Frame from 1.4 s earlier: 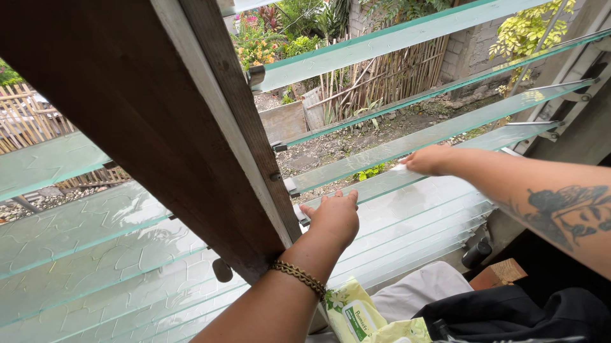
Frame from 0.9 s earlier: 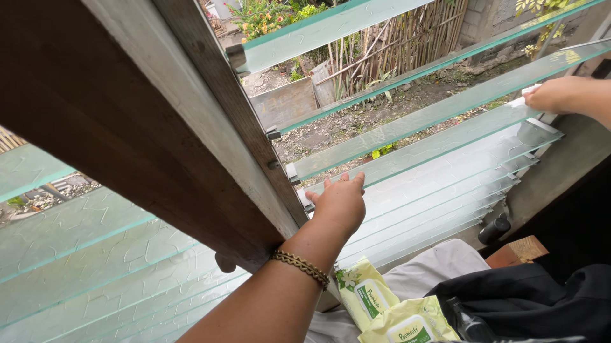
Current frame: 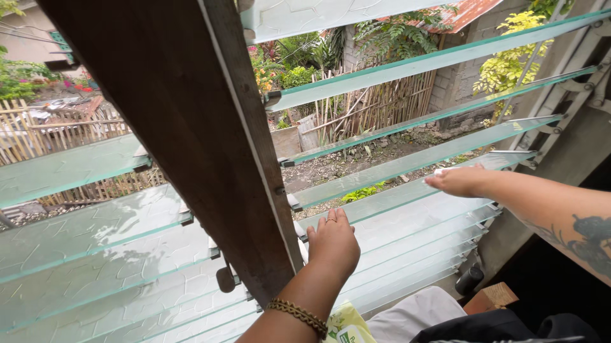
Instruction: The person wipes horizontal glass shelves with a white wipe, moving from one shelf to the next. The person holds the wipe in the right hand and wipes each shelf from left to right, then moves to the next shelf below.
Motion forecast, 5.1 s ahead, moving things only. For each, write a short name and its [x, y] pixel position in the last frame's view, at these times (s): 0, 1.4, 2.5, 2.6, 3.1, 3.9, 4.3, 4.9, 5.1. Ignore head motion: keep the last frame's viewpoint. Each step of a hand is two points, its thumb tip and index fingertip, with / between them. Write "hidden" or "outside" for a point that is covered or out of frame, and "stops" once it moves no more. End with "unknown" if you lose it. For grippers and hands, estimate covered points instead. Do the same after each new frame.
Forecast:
white wipe: [439, 172] [368, 210] [454, 188] [422, 198] [471, 177] [508, 163] [519, 161] [390, 209] [452, 185]
left hand: [349, 227]/[338, 207] [352, 218]/[345, 219] [352, 214]/[345, 216] [351, 217]/[344, 218] [353, 217]/[346, 213] stops
right hand: [425, 180]/[432, 178] [376, 217]/[376, 206] [489, 158]/[456, 178] [449, 169]/[415, 187] [514, 148]/[462, 167] [536, 135]/[503, 157] [553, 140]/[512, 152] [408, 181]/[375, 199] [464, 161]/[436, 185]

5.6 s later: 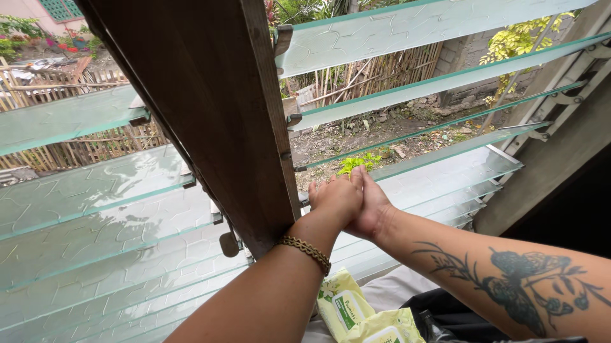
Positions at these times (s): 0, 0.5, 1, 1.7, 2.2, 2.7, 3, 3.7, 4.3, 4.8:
white wipe: [463, 164] [466, 172] [423, 185] [360, 205] [460, 179] [439, 174] [486, 155] [474, 178] [412, 184] [421, 179]
frosted glass louver slat: [425, 182] [425, 182] [425, 182] [425, 182] [425, 182] [425, 182] [425, 182] [425, 182] [425, 182] [411, 188]
left hand: [357, 172]/[347, 182] [369, 187]/[347, 180] [368, 206]/[347, 177] [358, 206]/[350, 179] [351, 198]/[350, 190] [351, 184]/[351, 183] [346, 189]/[349, 184] [345, 189]/[351, 180] [352, 193]/[353, 176] [344, 226]/[342, 202]
right hand: [362, 162]/[328, 175] [478, 166]/[475, 166] [327, 253]/[317, 219] [351, 257]/[345, 217] [459, 206]/[458, 173] [438, 186]/[436, 171] [466, 161]/[475, 149] [462, 188]/[460, 175] [418, 210]/[403, 180] [438, 188]/[419, 180]

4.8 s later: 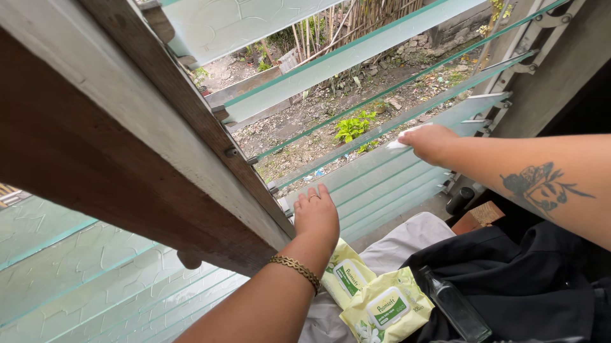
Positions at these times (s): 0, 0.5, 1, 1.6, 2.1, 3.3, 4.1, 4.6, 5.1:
white wipe: [405, 139] [333, 184] [412, 137] [454, 115] [407, 141] [469, 114] [443, 131] [436, 139] [429, 146]
left hand: [325, 206]/[319, 181] [320, 198]/[321, 195] [316, 198]/[321, 193] stops
right hand: [423, 146]/[403, 140] [355, 189]/[336, 177] [423, 149]/[413, 140] [478, 122]/[458, 108] [423, 148]/[414, 138] [482, 89]/[473, 108] [443, 138]/[445, 141] [331, 228]/[316, 211] [441, 154]/[436, 145]

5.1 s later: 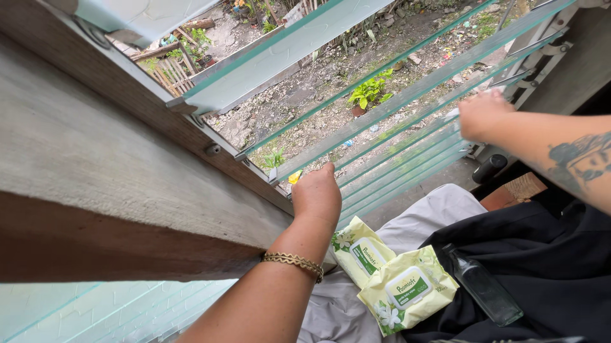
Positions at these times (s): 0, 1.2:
white wipe: [454, 112] [382, 161]
right hand: [470, 122]/[464, 110] [396, 167]/[386, 154]

